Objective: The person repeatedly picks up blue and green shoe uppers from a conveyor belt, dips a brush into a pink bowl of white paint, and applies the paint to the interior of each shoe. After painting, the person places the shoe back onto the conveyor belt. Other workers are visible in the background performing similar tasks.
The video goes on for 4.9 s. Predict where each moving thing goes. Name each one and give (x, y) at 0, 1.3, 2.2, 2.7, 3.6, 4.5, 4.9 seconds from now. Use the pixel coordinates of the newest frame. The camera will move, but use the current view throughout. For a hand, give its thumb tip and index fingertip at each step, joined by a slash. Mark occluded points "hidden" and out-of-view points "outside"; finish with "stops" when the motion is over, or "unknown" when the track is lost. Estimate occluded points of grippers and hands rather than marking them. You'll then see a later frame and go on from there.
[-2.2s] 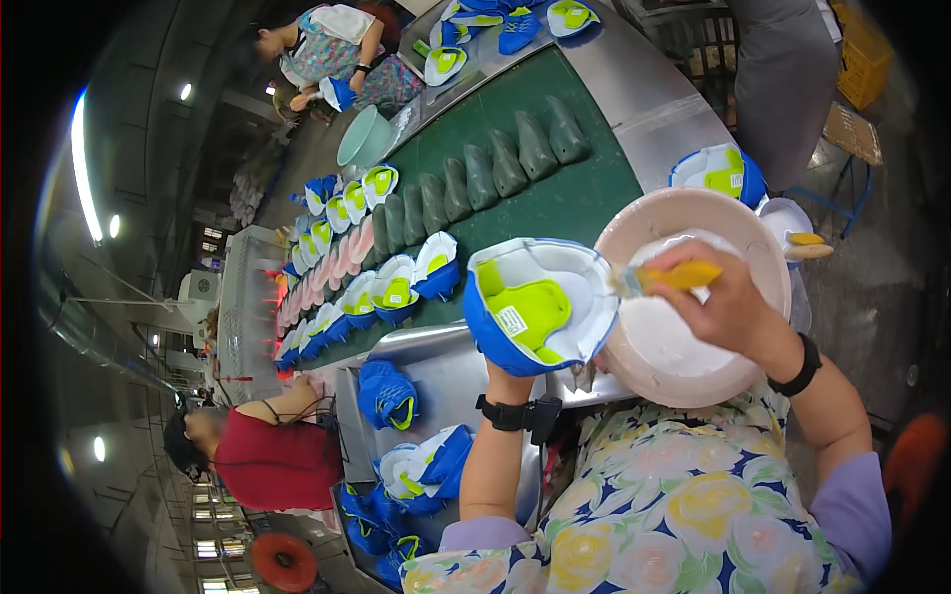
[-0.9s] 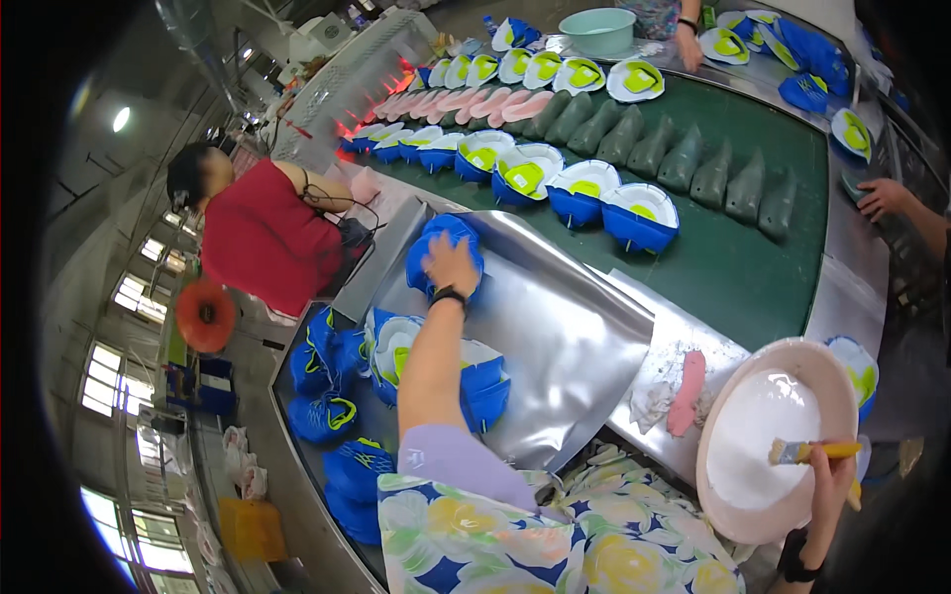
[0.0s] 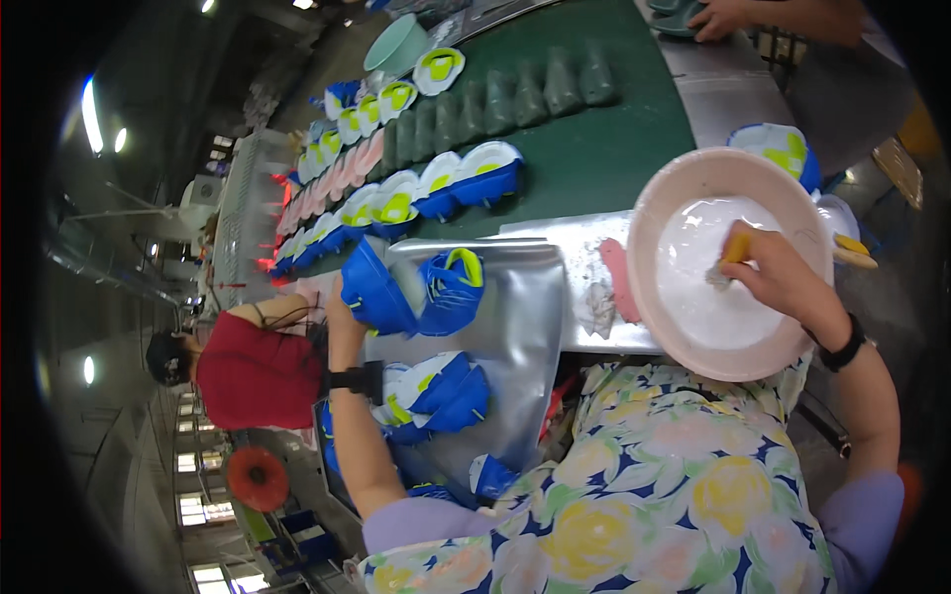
yellow-handled brush: (731, 254) (736, 208) (766, 206) (715, 198) (779, 212) (723, 201) (716, 192)
blue and green shoe upper: (377, 290) (609, 205) (629, 222) (678, 288) (640, 215) (658, 231) (655, 227)
left hand: (362, 291)/(360, 268) (561, 198)/(565, 163) (583, 192)/(593, 172) (634, 224)/(664, 220) (565, 185)/(615, 174) (579, 189)/(625, 177) (577, 183)/(626, 176)
right hand: (725, 271)/(737, 259) (726, 209)/(728, 211) (756, 212)/(756, 195) (708, 220)/(715, 197) (773, 228)/(778, 211) (729, 216)/(728, 201) (718, 210)/(717, 191)

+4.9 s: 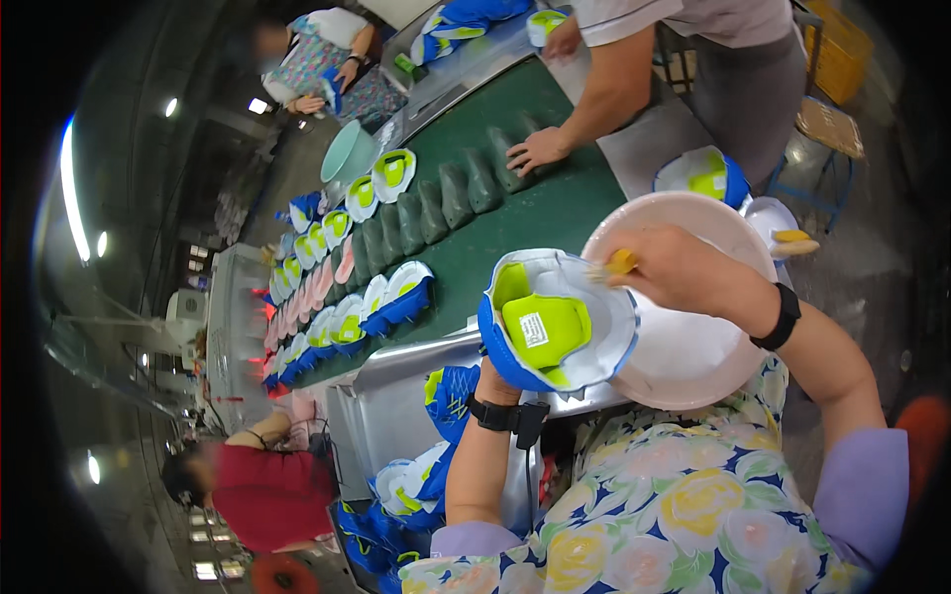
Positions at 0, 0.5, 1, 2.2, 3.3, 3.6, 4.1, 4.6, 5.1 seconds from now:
yellow-handled brush: (614, 266) (644, 225) (709, 272) (668, 296) (682, 200) (669, 244) (686, 243) (631, 261) (666, 244)
blue and green shoe upper: (557, 321) (465, 266) (437, 279) stops
blue and green shoe upper: (450, 399) (450, 399) (450, 399) (491, 397) (586, 276) (568, 267) (589, 306) (633, 325) (628, 328)
left hand: (488, 291)/(533, 271) (446, 280)/(439, 268) (422, 310)/(417, 299) (502, 430)/(505, 392) (517, 280)/(522, 249) (503, 273)/(496, 240) (507, 275)/(540, 257) (561, 313)/(598, 295) (570, 288)/(587, 279)
right hand: (620, 283)/(615, 265) (644, 231)/(647, 216) (712, 267)/(714, 258) (669, 319)/(669, 301) (671, 202)/(681, 199) (659, 244)/(665, 245) (684, 257)/(687, 235) (628, 278)/(632, 260) (670, 263)/(668, 246)

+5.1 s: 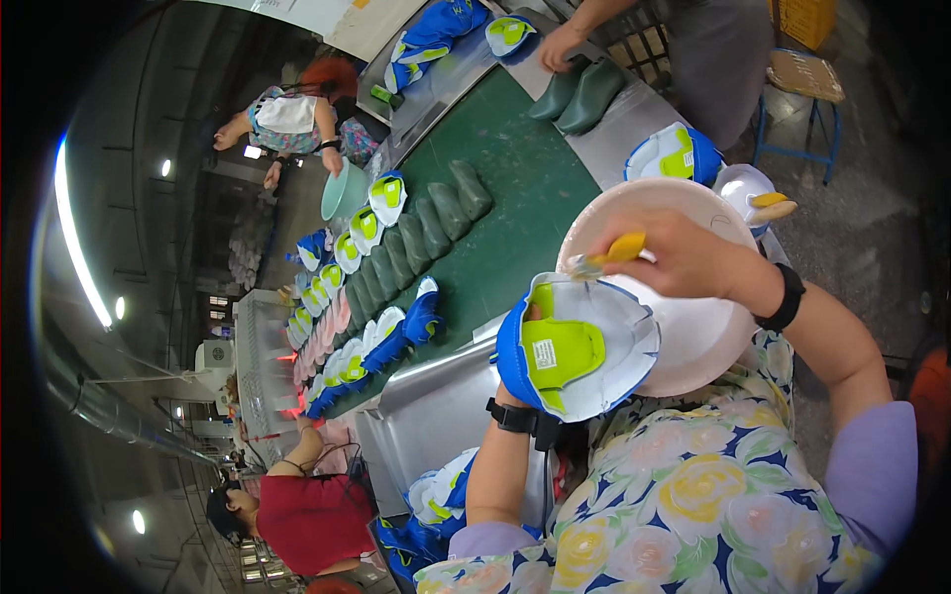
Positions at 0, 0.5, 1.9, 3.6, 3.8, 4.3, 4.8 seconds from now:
yellow-handled brush: (609, 254) (590, 250) (676, 253) (688, 256) (665, 246) (661, 259) (643, 201)
blue and green shoe upper: (576, 346) (573, 346) (437, 303) stops
blue and green shoe upper: hidden hidden (483, 481) (418, 434) (406, 453) (508, 345) (550, 286)
left hand: (536, 306)/(555, 293) (515, 304)/(542, 283) (451, 453)/(429, 441) (407, 446)/(398, 435) (397, 462)/(387, 453) (462, 357)/(479, 341) (492, 270)/(527, 250)
right hand: (616, 273)/(612, 255) (589, 270)/(604, 248) (672, 247)/(677, 239) (685, 264)/(691, 248) (662, 255)/(669, 239) (662, 277)/(659, 258) (633, 211)/(648, 194)

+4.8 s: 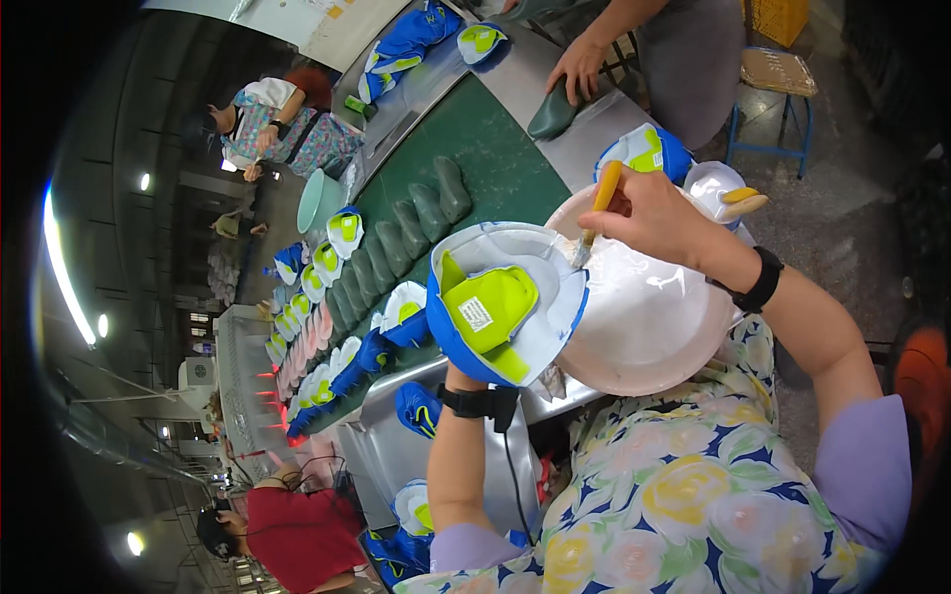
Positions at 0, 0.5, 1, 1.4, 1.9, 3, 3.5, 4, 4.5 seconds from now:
yellow-handled brush: (597, 211) (593, 258) (578, 276) (546, 272) (591, 237) (653, 249) (641, 238) (600, 285) (604, 234)
blue and green shoe upper: (507, 301) (488, 280) (535, 345) (534, 335) (530, 340) (415, 286) (409, 308) stops
blue and green shoe upper: (419, 408) (419, 408) (419, 408) (419, 408) (419, 408) (419, 408) (435, 415) (466, 439) (463, 364)
left hand: (446, 287)/(481, 265) (457, 299)/(457, 277) (514, 310)/(540, 293) (508, 320)/(531, 300) (480, 308)/(505, 288) (428, 301)/(405, 293) (425, 411)/(424, 394) (476, 440)/(467, 420) (419, 341)/(445, 324)
right hand: (585, 223)/(602, 203) (581, 260)/(596, 260) (574, 299)/(571, 276) (545, 289)/(545, 271) (583, 262)/(582, 238) (654, 247)/(657, 236) (640, 239)/(643, 228) (602, 303)/(605, 288) (606, 243)/(607, 226)

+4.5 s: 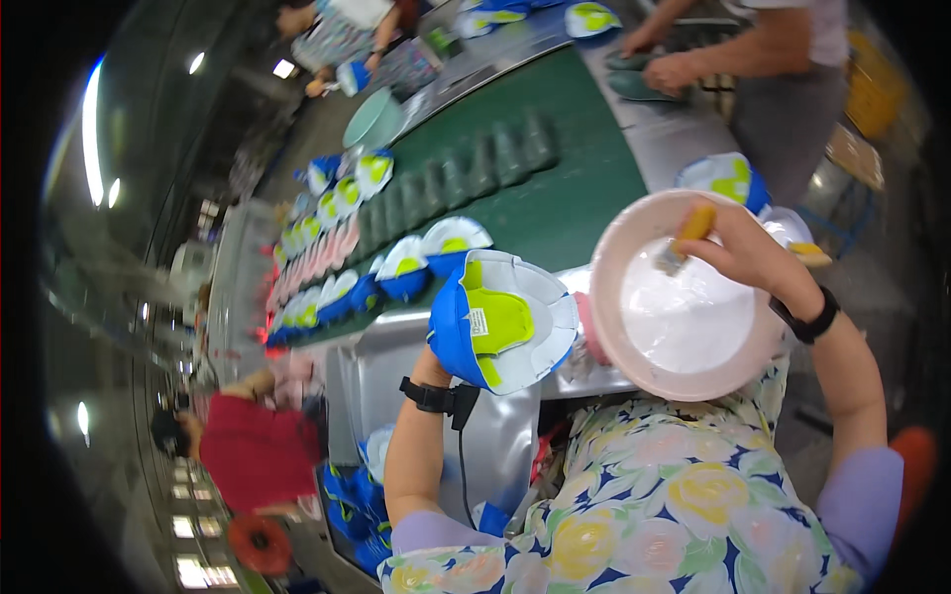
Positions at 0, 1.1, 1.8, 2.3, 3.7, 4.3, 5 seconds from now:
yellow-handled brush: (685, 239) (693, 240) (642, 240) (680, 233) (719, 268) (684, 300) (702, 262)
blue and green shoe upper: (502, 321) (562, 239) (593, 314) (595, 309) (459, 238) stops
blue and green shoe upper: (377, 453) (377, 453) (377, 453) (377, 453) (377, 453) (418, 424) (463, 391)
left hand: (459, 284)/(490, 276) (519, 223)/(547, 217) (561, 276)/(594, 268) (544, 257)/(580, 253) (431, 287)/(410, 272) (420, 410)/(416, 412) (463, 382)/(445, 352)
right hand: (685, 247)/(689, 232) (687, 245)/(690, 237) (635, 260)/(645, 239) (680, 250)/(680, 231) (723, 259)/(727, 253) (685, 303)/(690, 294) (700, 266)/(709, 268)

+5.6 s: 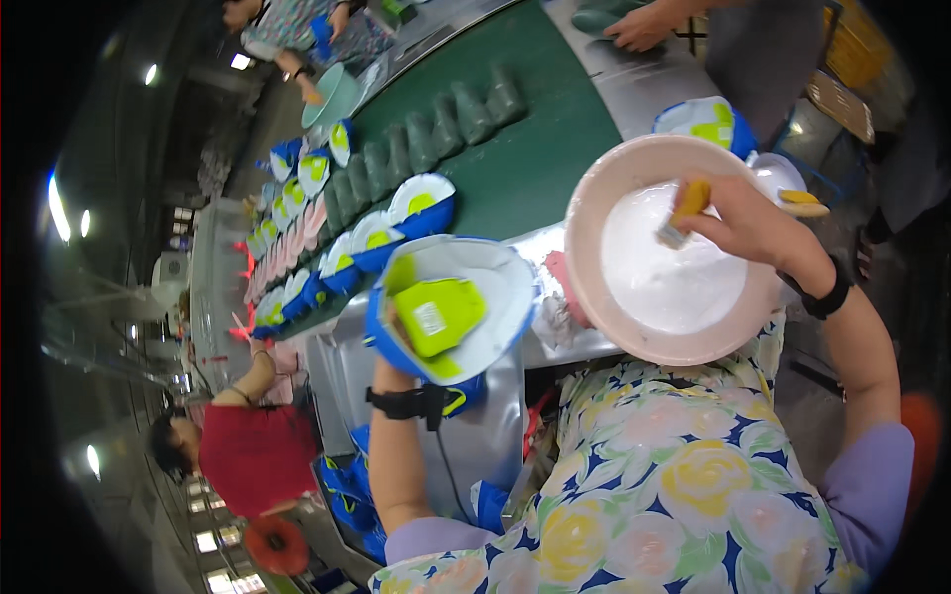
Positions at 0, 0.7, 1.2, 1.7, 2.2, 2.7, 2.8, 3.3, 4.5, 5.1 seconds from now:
yellow-handled brush: (684, 212) (689, 195) (708, 188) (647, 179) (673, 214) (668, 180) (673, 178) (706, 219) (677, 170) (693, 190)
blue and green shoe upper: (452, 307) (572, 206) (575, 245) (599, 281) (585, 284) (595, 271) (582, 263) (468, 193) (456, 192) (456, 192)
blue and green shoe upper: (461, 395) (461, 395) (461, 395) (461, 395) (461, 395) (461, 395) (461, 395) (461, 395) (556, 269) (598, 193)
left hand: (422, 297)/(429, 273) (509, 220)/(500, 190) (500, 209)/(543, 190) (555, 240)/(584, 226) (530, 237)/(550, 232) (529, 232)/(567, 205) (519, 235)/(551, 203) (460, 213)/(445, 198) (493, 238)/(517, 218) (524, 210)/(517, 180)
right hand: (683, 225)/(681, 204) (682, 190)/(690, 194) (701, 200)/(706, 179) (642, 199)/(656, 178) (682, 227)/(677, 216) (662, 195)/(680, 174) (667, 193)/(679, 173) (702, 222)/(711, 216) (680, 190)/(683, 170) (686, 188)/(687, 188)

